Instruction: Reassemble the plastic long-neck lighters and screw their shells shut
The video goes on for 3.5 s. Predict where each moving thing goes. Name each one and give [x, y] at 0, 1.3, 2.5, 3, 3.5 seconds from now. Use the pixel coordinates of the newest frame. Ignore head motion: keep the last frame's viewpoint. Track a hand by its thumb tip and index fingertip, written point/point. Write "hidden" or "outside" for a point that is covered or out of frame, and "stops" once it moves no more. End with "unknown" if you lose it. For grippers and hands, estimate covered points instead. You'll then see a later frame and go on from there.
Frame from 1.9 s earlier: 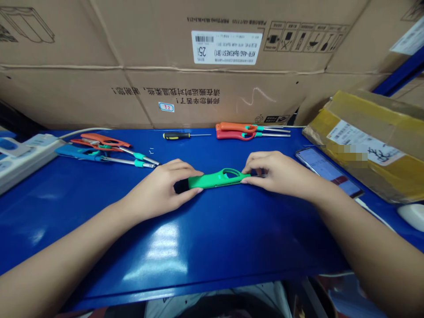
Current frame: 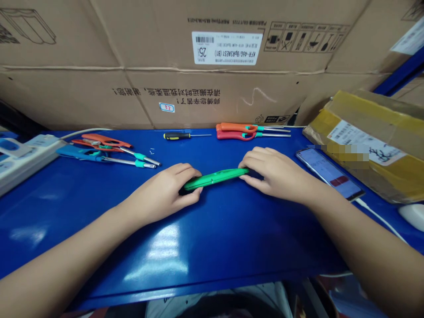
green plastic lighter shell half: [216, 177] [220, 189] [220, 182] stops
green long-neck lighter body: [219, 180] [222, 193] [222, 185] stops
left hand: [202, 190]/[202, 181] [207, 199]/[213, 193] [206, 173]/[214, 174] [208, 196]/[217, 180] [209, 194]/[216, 180]
right hand: [242, 177]/[241, 174] [226, 198]/[225, 186] [227, 192]/[219, 175] [230, 192]/[218, 180] [234, 185]/[227, 179]

